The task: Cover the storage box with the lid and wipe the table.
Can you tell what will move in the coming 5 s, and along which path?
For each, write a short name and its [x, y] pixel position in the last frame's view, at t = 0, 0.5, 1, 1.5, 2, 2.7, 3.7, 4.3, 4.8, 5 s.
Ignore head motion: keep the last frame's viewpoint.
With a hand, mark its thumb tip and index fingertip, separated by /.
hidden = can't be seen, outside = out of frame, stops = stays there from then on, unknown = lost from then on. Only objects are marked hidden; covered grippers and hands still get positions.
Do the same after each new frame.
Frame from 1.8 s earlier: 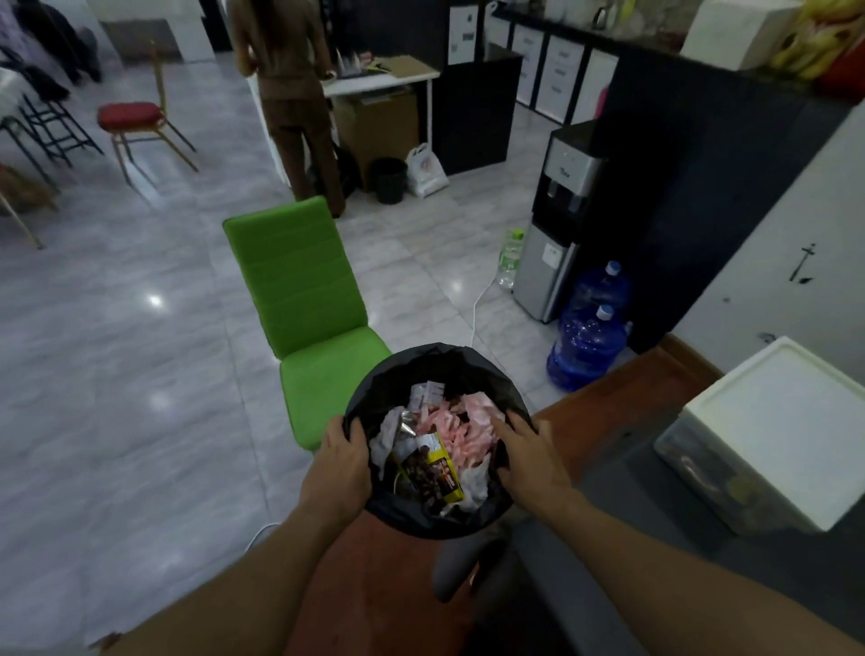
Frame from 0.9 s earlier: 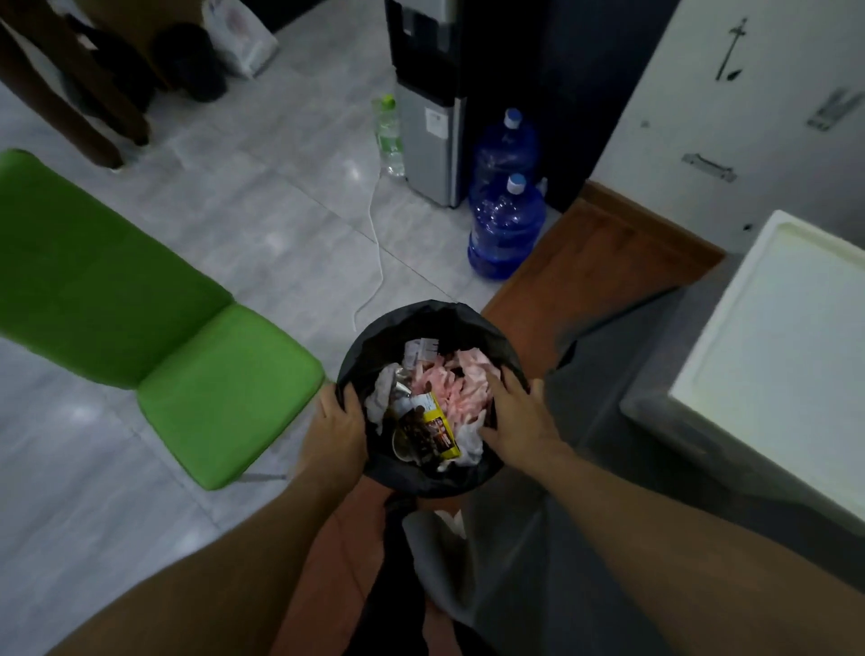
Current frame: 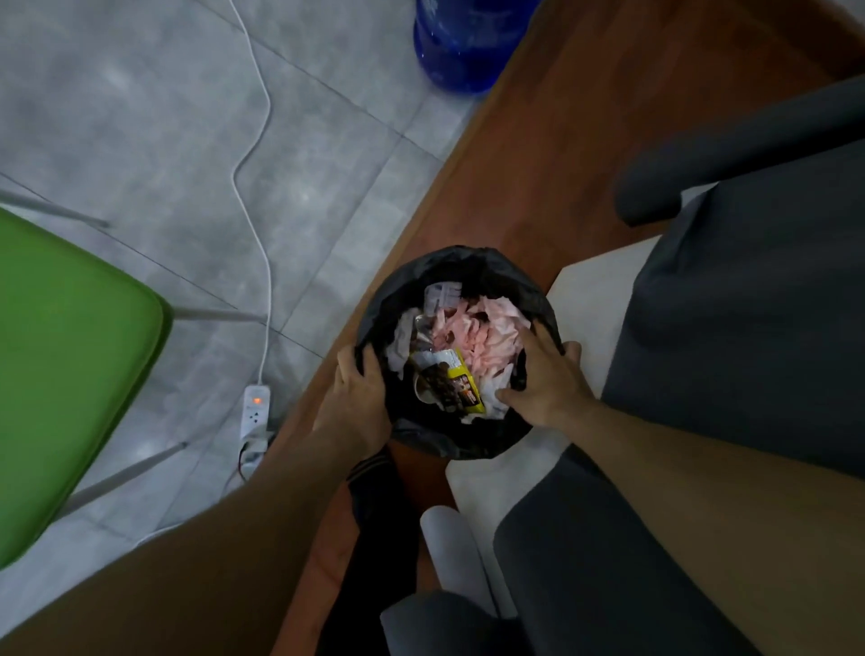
black-lined trash bin with rubbish: [456, 352] [461, 368] [490, 435] [490, 435] [490, 435] [490, 435] [490, 435] [490, 435] hidden hidden
left hand: [380, 405]/[365, 342] [388, 426]/[375, 361] [410, 366]/[390, 292] unknown
right hand: [495, 390]/[519, 319] [481, 388]/[515, 340] [493, 355]/[518, 298] unknown

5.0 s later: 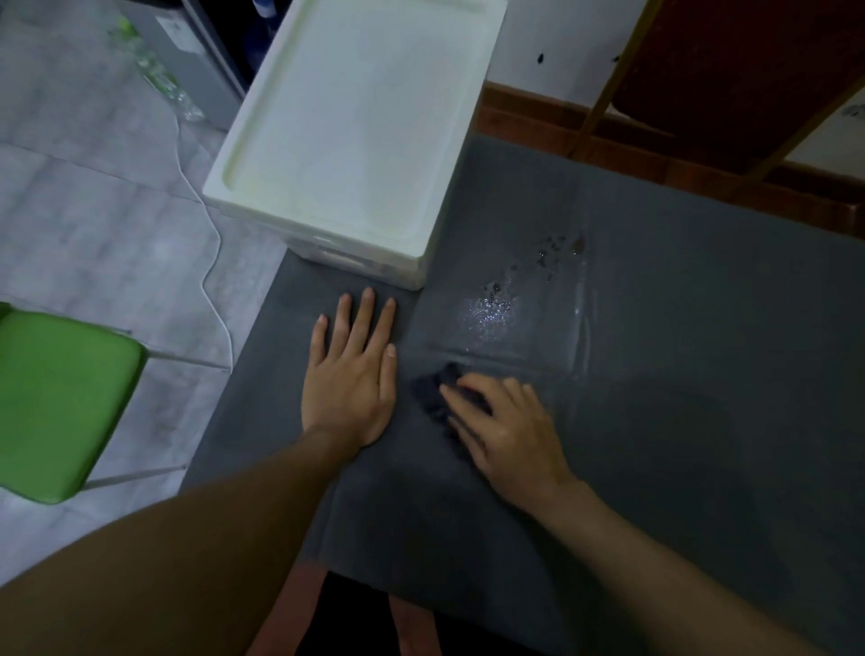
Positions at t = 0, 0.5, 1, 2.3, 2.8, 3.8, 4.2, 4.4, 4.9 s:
dark blue wiping cloth: [446, 396] [480, 305] [498, 249] [566, 197] [561, 157] [499, 277] [440, 371] [495, 293] [451, 352]
left hand: [388, 347]/[383, 301] [389, 346]/[383, 301] [392, 347]/[385, 300] [492, 306]/[478, 251] [494, 307]/[479, 251] [460, 322]/[462, 288] [363, 403]/[359, 354] stops
right hand: [459, 409]/[452, 381] [494, 318]/[490, 292] [511, 260]/[508, 235] [583, 207]/[582, 185] [569, 155]/[565, 141] [521, 299]/[513, 278] [453, 402]/[441, 381] [501, 306]/[498, 286] [445, 389]/[443, 366]

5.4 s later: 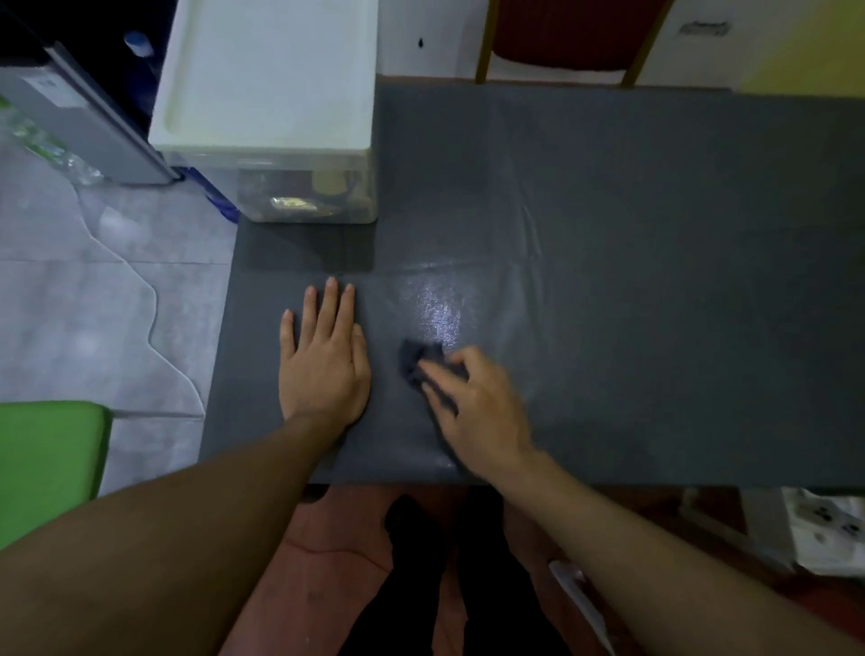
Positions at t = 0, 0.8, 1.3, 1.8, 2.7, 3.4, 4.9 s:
dark blue wiping cloth: [426, 364] [543, 301] [514, 229] [481, 169] [458, 112] [504, 119] [525, 198]
left hand: [354, 327]/[343, 287] [457, 246]/[448, 204] [461, 221]/[445, 181] [460, 224]/[442, 186] [460, 231]/[443, 188] [459, 229]/[442, 186] [463, 223]/[446, 183]
right hand: [428, 386]/[423, 362] [541, 318]/[541, 299] [516, 244]/[513, 225] [490, 181]/[480, 167] [474, 117]/[463, 104] [508, 131]/[502, 120] [527, 220]/[526, 198]

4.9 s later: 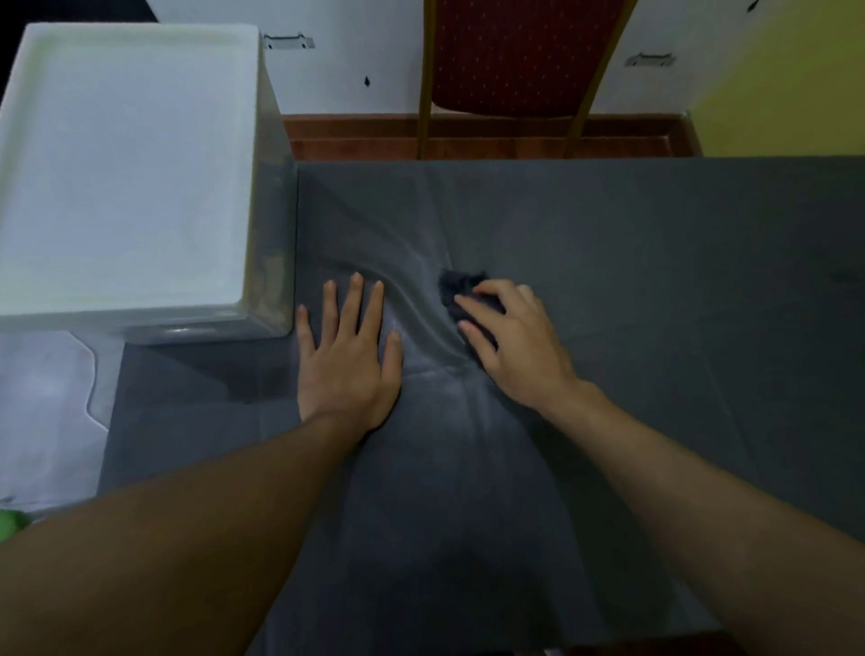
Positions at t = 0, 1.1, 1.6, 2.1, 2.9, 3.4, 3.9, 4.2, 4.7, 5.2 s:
dark blue wiping cloth: [464, 293] [399, 387] [365, 322] [328, 266] [342, 338] [354, 441] [406, 554] [455, 490] [501, 402] [528, 258]
left hand: [393, 330]/[373, 281] [302, 419]/[288, 367] [302, 416]/[283, 363] [304, 415]/[283, 362] [290, 426]/[274, 366] [270, 437]/[276, 380] [325, 438]/[325, 380] [394, 405]/[388, 352] [447, 329]/[427, 283] [446, 327]/[427, 279]
right hand: [466, 320]/[465, 292] [405, 414]/[396, 388] [372, 350]/[361, 329] [343, 283]/[328, 271] [355, 353]/[341, 341] [365, 459]/[354, 447] [421, 568]/[416, 563] [468, 518]/[457, 499] [526, 428]/[503, 408] [543, 273]/[529, 254]

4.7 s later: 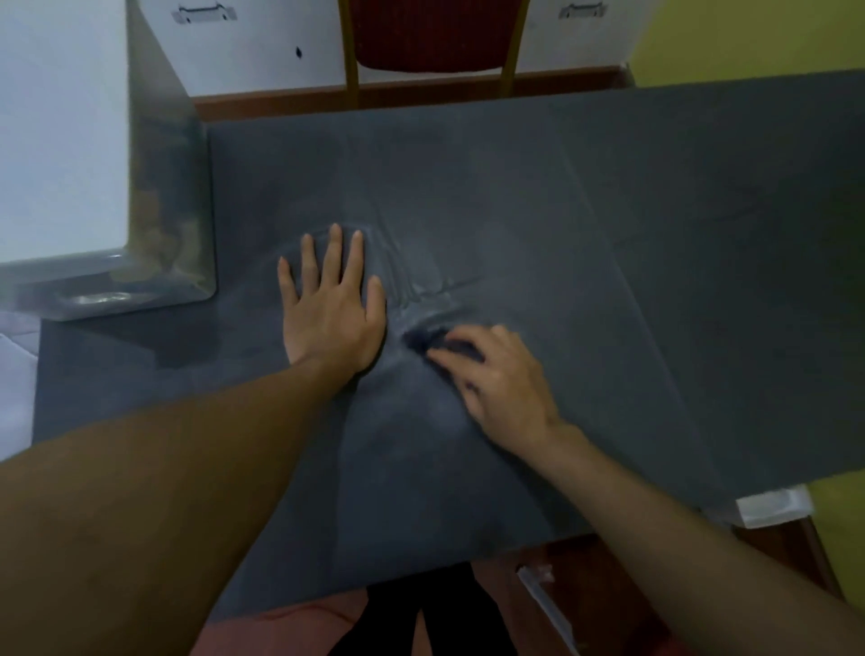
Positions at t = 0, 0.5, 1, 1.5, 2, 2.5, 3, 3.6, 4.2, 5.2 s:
dark blue wiping cloth: [431, 341] [451, 201] [422, 113] [346, 133] [358, 172] [428, 189] [485, 234] [525, 329] [570, 303] [522, 140]
left hand: [373, 276]/[350, 233] [373, 275]/[350, 230] [372, 277]/[350, 229] [374, 278]/[349, 232] [373, 281]/[350, 233] [375, 278]/[352, 231] [375, 277]/[364, 239] [448, 281]/[433, 236] [488, 254]/[471, 209] [485, 254]/[467, 207]
right hand: [457, 363]/[434, 346] [467, 214]/[451, 197] [432, 126]/[421, 111] [355, 149]/[342, 141] [383, 187]/[362, 178] [453, 206]/[435, 196] [504, 254]/[488, 237] [528, 357]/[516, 332] [587, 333]/[572, 306] [527, 163]/[514, 146]

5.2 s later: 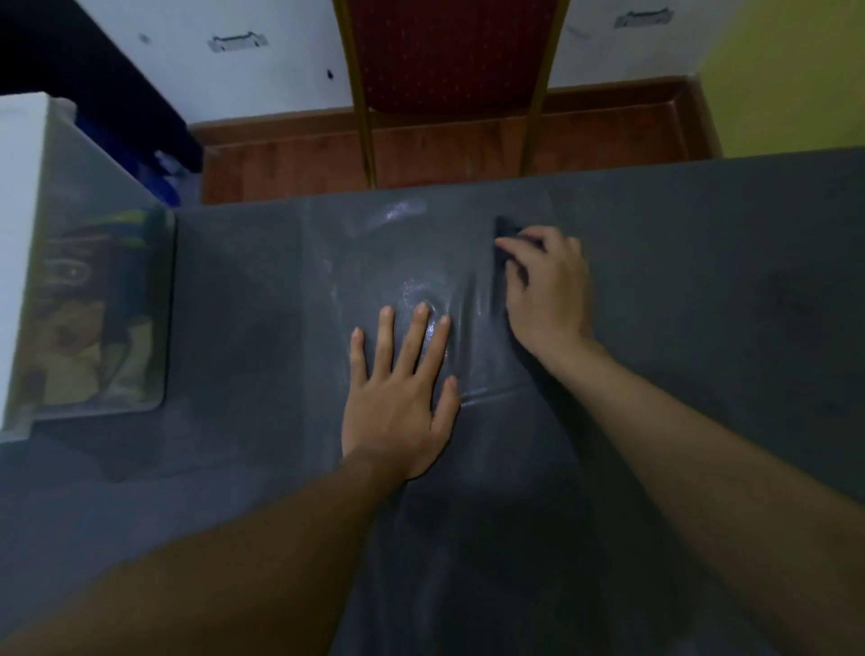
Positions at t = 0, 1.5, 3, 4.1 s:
dark blue wiping cloth: [511, 237] [540, 252] [669, 543] outside
left hand: [450, 376]/[436, 318] [452, 377]/[440, 319] [677, 442]/[683, 383] [697, 453]/[694, 380]
right hand: [515, 264]/[502, 242] [561, 277]/[543, 260] [687, 582]/[679, 530] outside

